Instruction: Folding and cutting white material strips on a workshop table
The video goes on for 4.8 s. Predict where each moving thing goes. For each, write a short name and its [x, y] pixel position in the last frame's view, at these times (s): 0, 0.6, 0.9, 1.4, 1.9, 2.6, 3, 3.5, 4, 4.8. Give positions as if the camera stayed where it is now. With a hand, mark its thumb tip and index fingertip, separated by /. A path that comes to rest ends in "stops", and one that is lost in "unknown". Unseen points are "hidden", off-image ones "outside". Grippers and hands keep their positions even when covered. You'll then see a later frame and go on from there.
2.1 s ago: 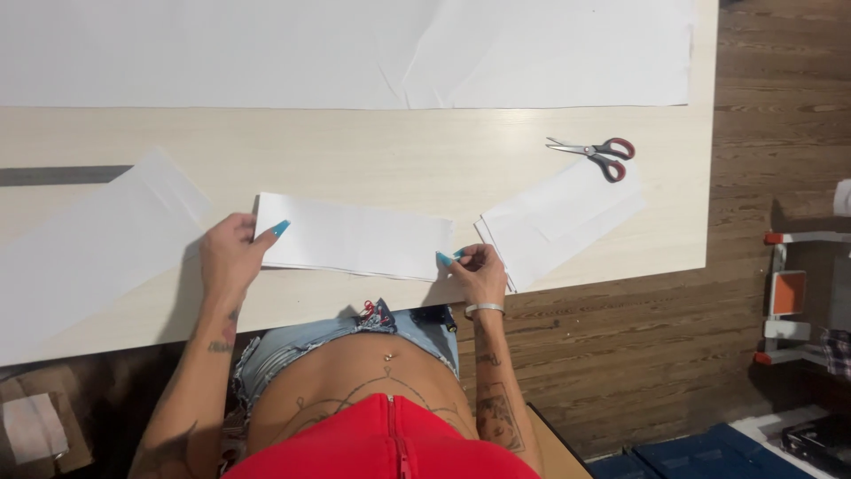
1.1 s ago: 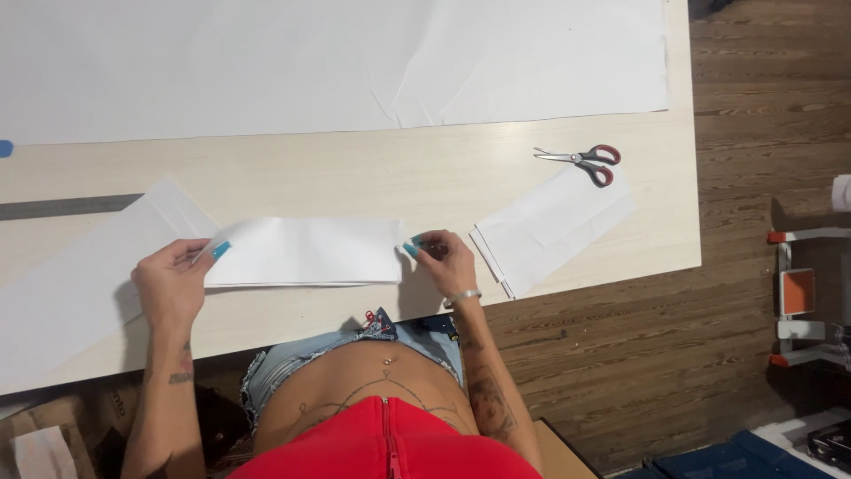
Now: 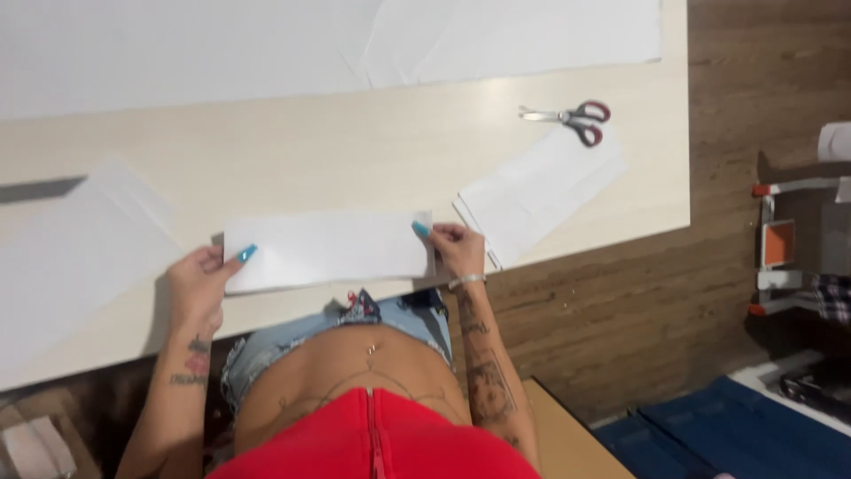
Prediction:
folded white strip: [328, 250] [327, 255] [334, 248] [342, 225] [338, 222] [408, 168] [354, 194] [348, 213] [350, 211] [343, 201]
left hand: [251, 259]/[234, 252] [248, 266]/[232, 260] [241, 257]/[227, 247] [240, 227]/[233, 208] [238, 224]/[231, 207] [368, 188]/[372, 165] [336, 164]/[327, 163] [318, 173]/[309, 174] [309, 142]/[291, 142] [291, 147]/[280, 146]
right hand: [420, 236]/[431, 234] [420, 243]/[428, 236] [427, 234]/[436, 229] [437, 229]/[446, 222] [437, 216]/[447, 210] [410, 97]/[399, 84] [382, 182]/[391, 166] [376, 236]/[386, 235] [381, 235]/[389, 234] [408, 281]/[415, 272]

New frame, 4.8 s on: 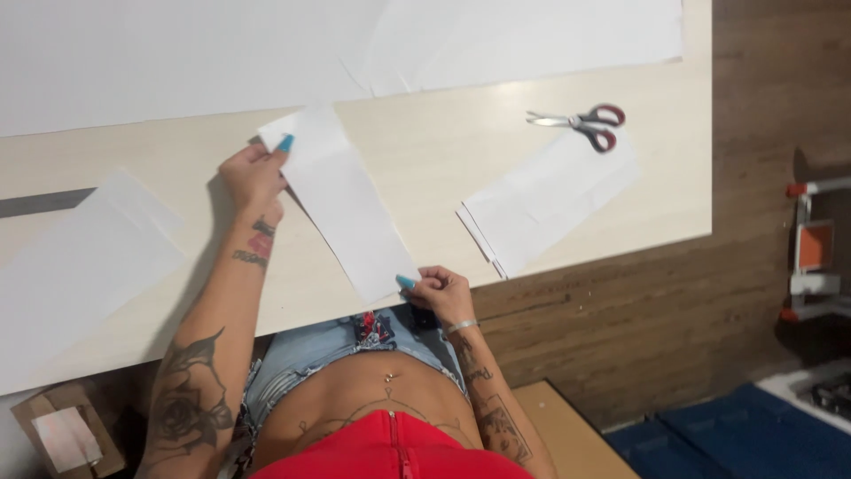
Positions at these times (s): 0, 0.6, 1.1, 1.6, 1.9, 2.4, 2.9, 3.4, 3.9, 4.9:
folded white strip: [342, 204] [366, 228] [361, 237] [364, 240] [364, 244] [366, 246] [364, 246] [366, 243] [379, 240] [391, 269]
left hand: [289, 149]/[278, 147] [279, 200]/[271, 186] [273, 223]/[265, 217] [278, 224]/[274, 217] [269, 232]/[264, 221] [262, 229]/[259, 219] [312, 236]/[294, 189] [321, 233]/[300, 187] [350, 215]/[355, 163] [369, 327]/[364, 342]
right hand: [407, 285]/[416, 275] [446, 288]/[456, 280] [439, 296]/[441, 299] [438, 298]/[443, 301] [437, 301]/[444, 298] [434, 306]/[442, 301] [432, 305]/[439, 305] [433, 308]/[440, 306] [414, 323]/[419, 324] [412, 353]/[417, 353]

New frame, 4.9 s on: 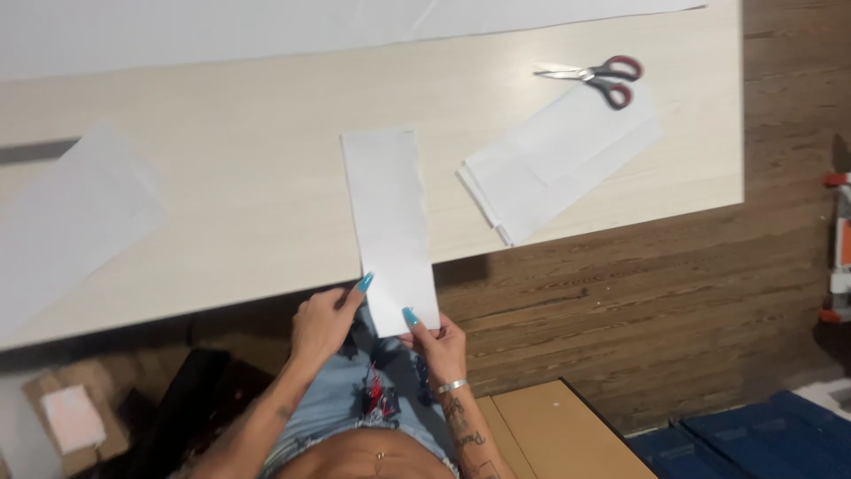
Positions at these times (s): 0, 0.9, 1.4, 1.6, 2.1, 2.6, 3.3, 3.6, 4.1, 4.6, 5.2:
folded white strip: [391, 230] [391, 244] [400, 201] [404, 176] [407, 165] [405, 167] [405, 167] [407, 168] [406, 171] [344, 190] [368, 160]
left hand: [363, 286]/[359, 303] [412, 195]/[402, 149] [436, 144]/[432, 105] [440, 128]/[442, 87] [443, 154]/[446, 107] [431, 217]/[438, 173] [423, 214]/[432, 179] [408, 207]/[428, 178] [407, 213]/[423, 180] [379, 208]/[353, 172] [372, 171]/[341, 130]
right hand: [410, 317]/[416, 319] [407, 327]/[409, 322] [402, 287]/[408, 289] [399, 267]/[400, 275] [411, 296]/[419, 294] [417, 286]/[432, 260] [422, 295]/[435, 278] [416, 267]/[413, 273] [418, 266]/[420, 272] [595, 220]/[596, 219] [553, 161]/[546, 132]

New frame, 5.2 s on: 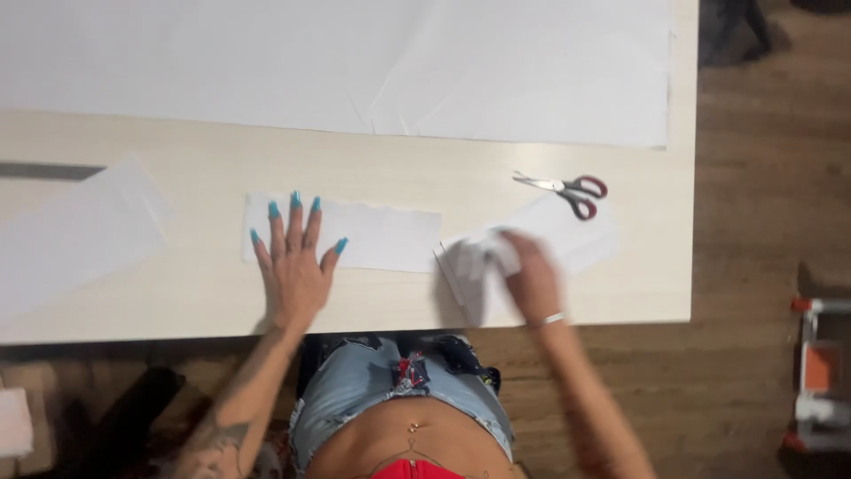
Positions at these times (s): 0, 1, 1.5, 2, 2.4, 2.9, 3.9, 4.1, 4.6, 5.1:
folded white strip: [342, 234] [268, 280] [277, 276] [278, 272] [270, 273] [278, 274] [301, 271] [304, 272] [293, 274] [293, 274]
left hand: [342, 245]/[322, 207] [190, 314]/[193, 317] [197, 301]/[198, 301] [195, 300]/[195, 301] [193, 301]/[195, 302] [207, 306]/[203, 304] stops
right hand: [504, 262]/[501, 236] [263, 332]/[228, 295] [261, 326]/[228, 291] [269, 323]/[238, 288] [268, 324]/[236, 289] [267, 326]/[232, 291] [380, 223]/[408, 198] [381, 226]/[397, 197] [361, 234]/[383, 226] [383, 249]/[394, 227]

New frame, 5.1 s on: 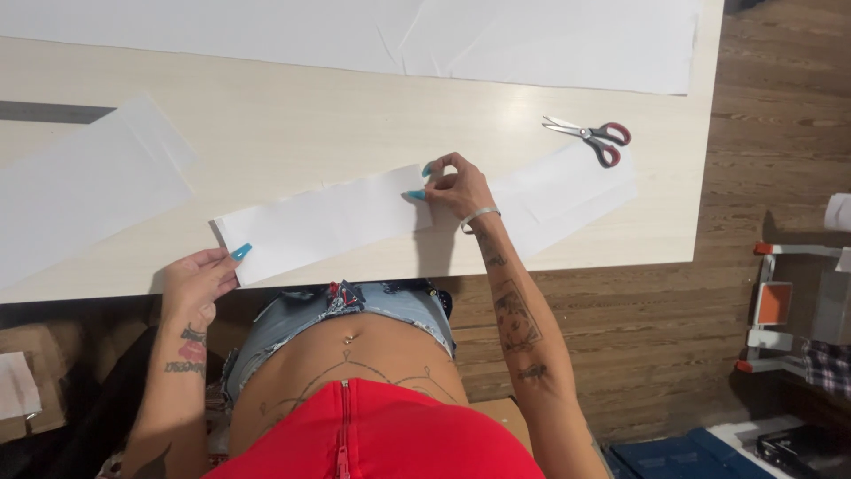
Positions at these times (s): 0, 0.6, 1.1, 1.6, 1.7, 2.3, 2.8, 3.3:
folded white strip: [326, 224] [325, 223] [327, 219] [330, 215] [331, 218] [345, 207] stops
left hand: [241, 256]/[231, 252] [241, 255]/[230, 251] [234, 255]/[224, 249] [386, 228]/[391, 198] [400, 222]/[407, 193] [404, 221]/[418, 193] [405, 223]/[422, 196] [408, 226]/[426, 201]
right hand: [420, 195]/[430, 172] [417, 200]/[431, 175] [416, 197]/[433, 175] [422, 195]/[436, 174] [423, 194]/[436, 174] [612, 147]/[624, 117] [623, 159]/[633, 141] [615, 164]/[624, 138]

